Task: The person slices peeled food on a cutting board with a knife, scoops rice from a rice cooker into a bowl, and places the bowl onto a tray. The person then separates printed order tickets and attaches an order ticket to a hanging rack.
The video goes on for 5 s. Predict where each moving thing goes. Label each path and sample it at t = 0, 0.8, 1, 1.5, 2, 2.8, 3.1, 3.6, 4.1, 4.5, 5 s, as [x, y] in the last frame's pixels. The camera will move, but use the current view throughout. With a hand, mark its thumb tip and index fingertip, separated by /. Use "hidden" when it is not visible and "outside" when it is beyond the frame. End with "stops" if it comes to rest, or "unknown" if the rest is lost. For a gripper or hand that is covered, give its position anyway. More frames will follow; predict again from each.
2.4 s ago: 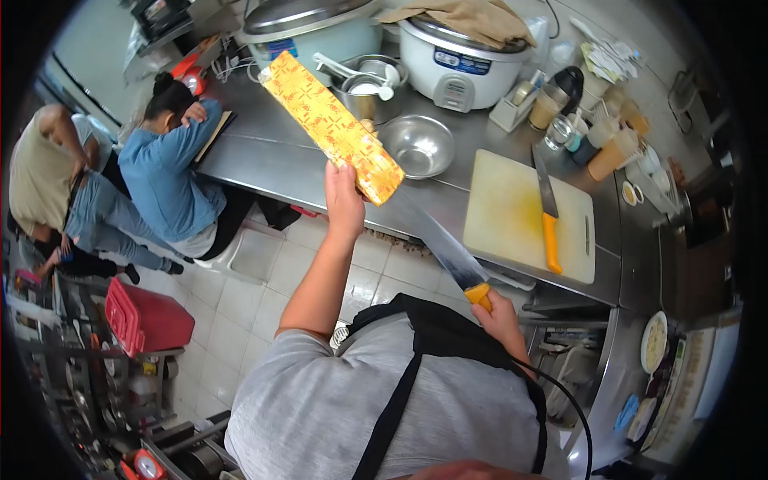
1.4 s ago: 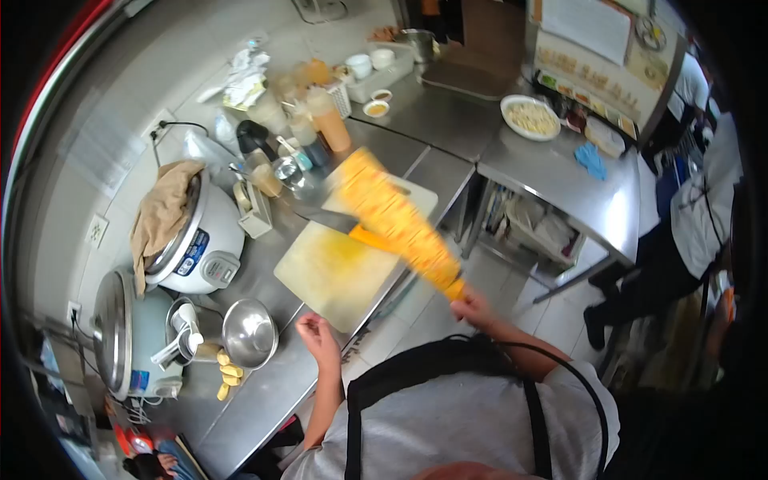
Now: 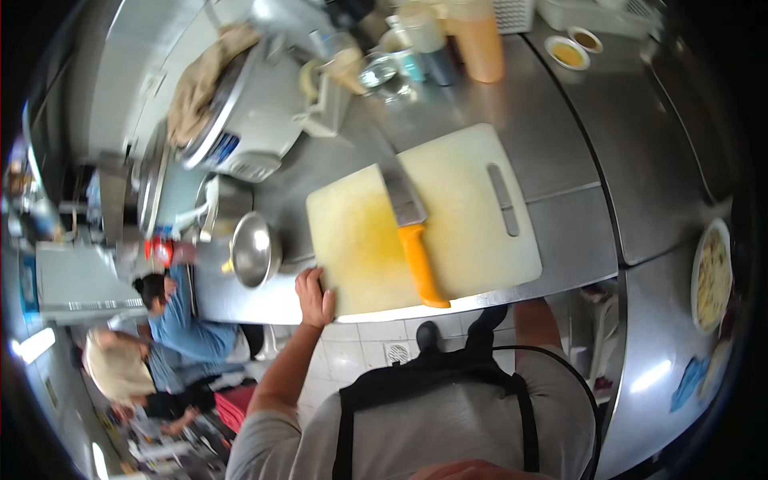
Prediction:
long knife with orange handle: [407, 214] [407, 214] [407, 214] [403, 205] [405, 198] [407, 197] [409, 198] [422, 208] [423, 203] stops
large peeled ginger piece: [235, 246] [235, 246] [235, 246] [233, 246] [206, 258] [352, 225] [354, 229] stops
left hand: [333, 292]/[320, 270] [305, 292]/[299, 278] [267, 298]/[268, 295] [230, 253]/[225, 246] [197, 269]/[198, 251] [355, 237]/[343, 218] [347, 239]/[342, 228] [344, 235]/[345, 222] [352, 234]/[347, 225] stops
right hand: [501, 255]/[509, 251] [571, 305]/[573, 306] [555, 333]/[555, 328] [401, 249]/[419, 228] [409, 242]/[417, 218] [409, 240]/[425, 218] [417, 234]/[428, 209] [423, 238]/[432, 217] stops

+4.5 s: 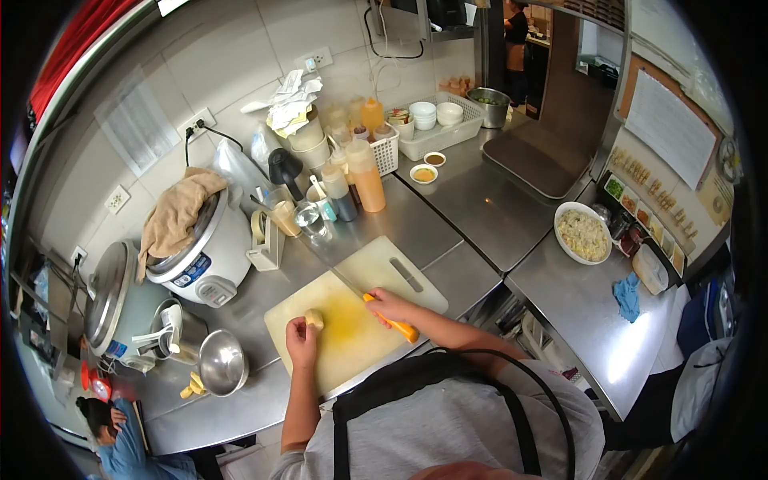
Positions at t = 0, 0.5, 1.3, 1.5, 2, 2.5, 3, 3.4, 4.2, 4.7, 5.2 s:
long knife with orange handle: [355, 290] [357, 289] [350, 288] [351, 291] [348, 292] [353, 295] [349, 296] [355, 294] [336, 296] [346, 319] [342, 325]
bunch of small peeled ginger pieces: [193, 385] [193, 385] [193, 385] [193, 385] [193, 385] [195, 381] [210, 350] [209, 349] [213, 343] stops
left hand: [311, 325]/[305, 321] [311, 325]/[306, 321] [309, 329]/[305, 319] [309, 329]/[306, 319] [250, 381]/[258, 381] [201, 378]/[183, 387] [228, 355]/[204, 352] [231, 346]/[210, 332] [286, 341]/[284, 330] [315, 321]/[302, 320] [316, 328]/[312, 312]
right hand: [367, 306]/[365, 299] [367, 306]/[365, 299] [366, 305]/[367, 299] [365, 307]/[366, 299] [365, 308]/[366, 300] [367, 311]/[368, 299] [364, 314]/[365, 300] [368, 313]/[370, 300] [353, 327]/[354, 313] [363, 345]/[366, 332] [358, 348]/[361, 334]

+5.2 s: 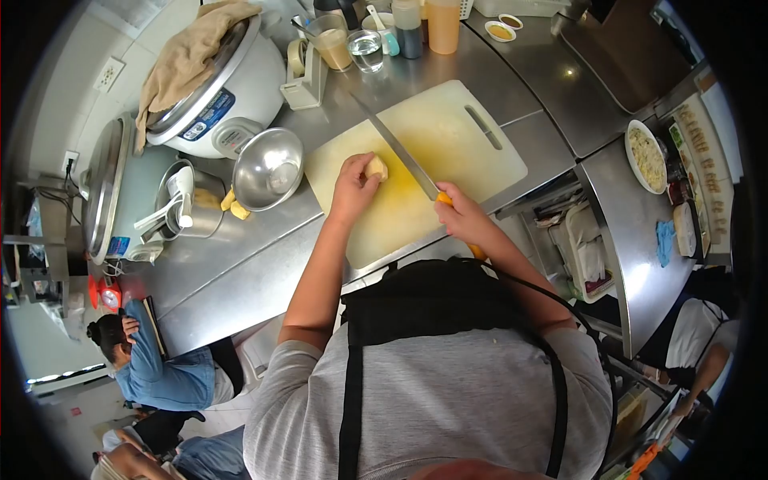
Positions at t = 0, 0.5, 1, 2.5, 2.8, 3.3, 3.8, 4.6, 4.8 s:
long knife with orange handle: [419, 174] [411, 181] [414, 179] [422, 169] [419, 167] [431, 158] [453, 153] [443, 171] [437, 169]
large peeled ginger piece: [377, 169] [379, 169] [380, 171] [389, 170] [390, 170] [389, 170] [390, 168] [409, 169] [409, 168]
left hand: [378, 175]/[373, 156] [380, 179]/[368, 158] [382, 186]/[373, 161] [392, 179]/[383, 166] [392, 181]/[383, 166] [392, 181]/[383, 165] [390, 179]/[383, 163] [412, 179]/[405, 165] [412, 180]/[404, 166]
right hand: [435, 205]/[435, 188] [429, 208]/[428, 190] [435, 207]/[434, 190] [457, 196]/[453, 182] [454, 195]/[455, 186] [466, 185]/[463, 179] [491, 192]/[489, 178] [480, 202]/[478, 194] [473, 199]/[471, 191]

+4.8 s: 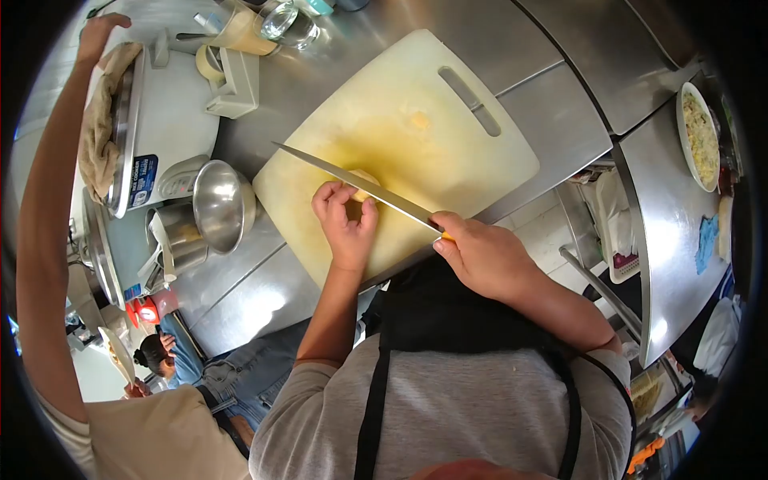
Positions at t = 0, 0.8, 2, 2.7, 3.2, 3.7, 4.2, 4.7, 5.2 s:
long knife with orange handle: [390, 199] [382, 191] [377, 192] [378, 188] [379, 182] [375, 193] [376, 189] [380, 184] [377, 193]
right hand: [441, 244]/[444, 222] [432, 234]/[439, 218] [431, 239]/[435, 222] [424, 231]/[431, 217] [422, 221]/[427, 209] [426, 238]/[431, 221] [420, 230]/[433, 223] [420, 223]/[427, 210] [426, 240]/[432, 223]

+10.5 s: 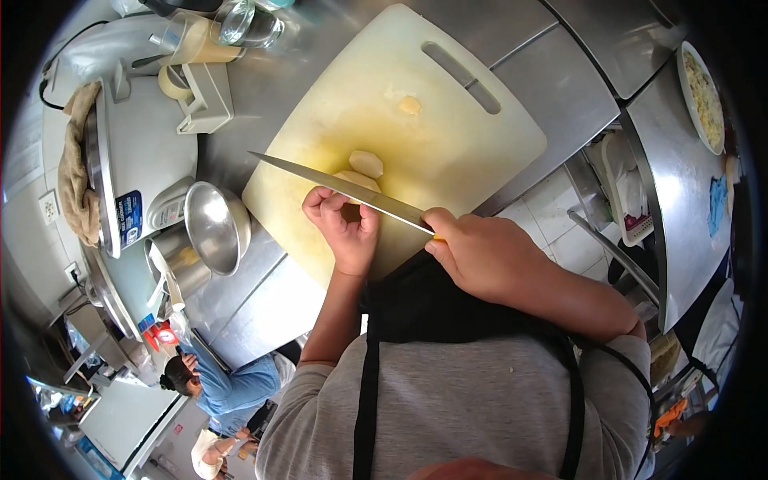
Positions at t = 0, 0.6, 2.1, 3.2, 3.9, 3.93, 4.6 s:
right hand: [435, 245]/[450, 234] [435, 247]/[442, 229] [424, 245]/[432, 227] [431, 241]/[436, 222] [428, 247]/[441, 233] [428, 247]/[440, 232] [433, 242]/[442, 224]

